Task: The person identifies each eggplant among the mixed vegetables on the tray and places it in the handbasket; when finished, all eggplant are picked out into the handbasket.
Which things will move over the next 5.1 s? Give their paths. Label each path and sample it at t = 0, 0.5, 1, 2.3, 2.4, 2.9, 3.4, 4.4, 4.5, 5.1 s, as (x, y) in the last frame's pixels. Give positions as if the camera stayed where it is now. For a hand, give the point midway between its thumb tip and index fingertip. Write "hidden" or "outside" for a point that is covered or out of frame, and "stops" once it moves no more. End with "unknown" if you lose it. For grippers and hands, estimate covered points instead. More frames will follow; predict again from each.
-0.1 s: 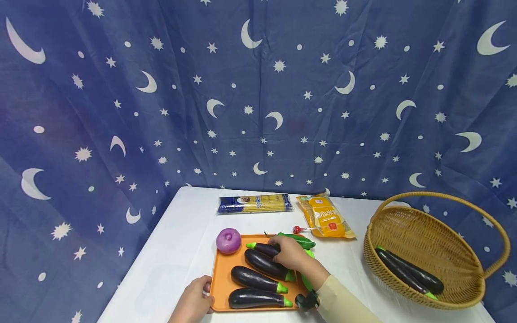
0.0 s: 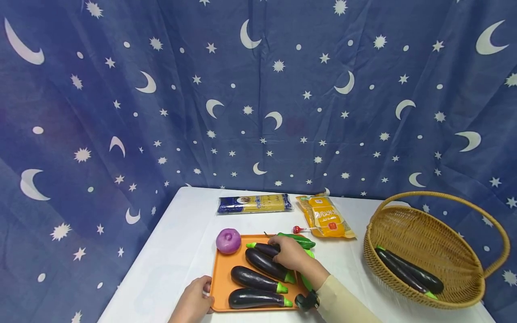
dark purple eggplant with green stem: (270, 249) (271, 241) (275, 234) (298, 219) (300, 219) (312, 218) (323, 219) (358, 225) (363, 225) (381, 231)
right hand: (270, 252) (270, 242) (274, 233) (298, 219) (300, 218) (311, 216) (322, 217) (357, 222) (361, 224) (379, 231)

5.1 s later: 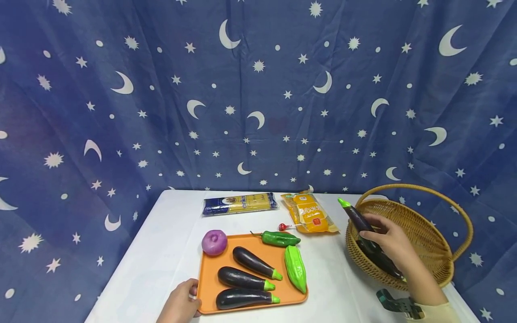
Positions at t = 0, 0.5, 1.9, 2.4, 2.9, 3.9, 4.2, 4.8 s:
dark purple eggplant with green stem: (360, 223) (372, 228) (388, 242) (387, 249) stops
right hand: (359, 224) (372, 230) (391, 246) (390, 251) (392, 244) (378, 223) (367, 219) (345, 214)

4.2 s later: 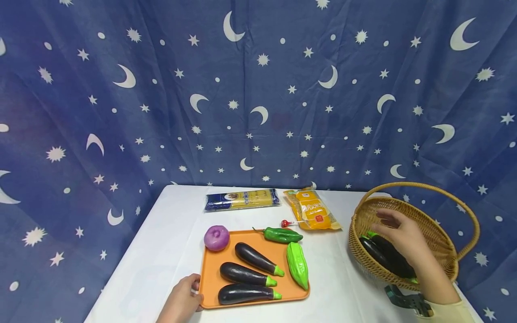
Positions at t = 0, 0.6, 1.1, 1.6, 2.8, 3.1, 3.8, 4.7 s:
right hand: (371, 217) (349, 212) (334, 208) (315, 209) (277, 225) (270, 230) (256, 243) (250, 252)

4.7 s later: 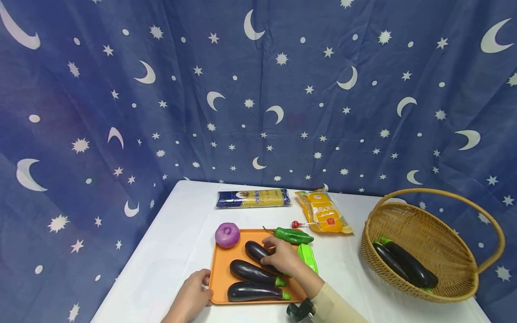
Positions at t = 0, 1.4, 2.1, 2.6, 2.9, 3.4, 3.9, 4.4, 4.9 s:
dark purple eggplant with green stem: (266, 258) (266, 250) (275, 242) (279, 238) (280, 235) (287, 230) (300, 227) (313, 224) (323, 222)
right hand: (260, 251) (260, 246) (271, 239) (275, 235) (276, 232) (284, 227) (296, 222) (310, 217) (320, 216)

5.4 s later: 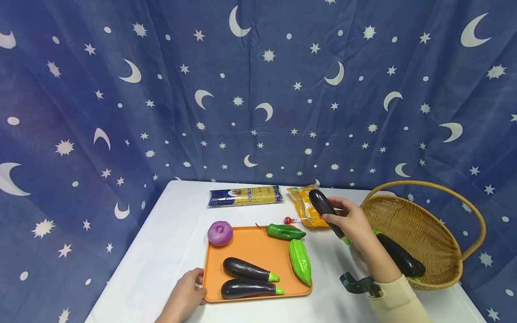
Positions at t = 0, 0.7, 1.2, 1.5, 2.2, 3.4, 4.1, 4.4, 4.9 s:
dark purple eggplant with green stem: (328, 214) (345, 212) (357, 215) (365, 217) (380, 224) (396, 234) (397, 240) (389, 244) (377, 244)
right hand: (323, 207) (341, 206) (354, 208) (361, 210) (376, 216) (394, 227) (396, 232) (395, 233) (398, 229)

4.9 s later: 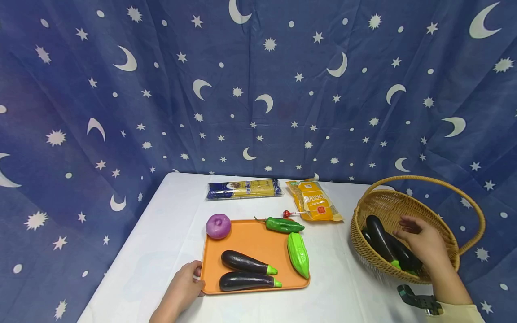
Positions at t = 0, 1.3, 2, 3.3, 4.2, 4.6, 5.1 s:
right hand: (397, 224) (390, 213) (381, 205) (344, 199) (316, 201) (307, 203) (293, 208)

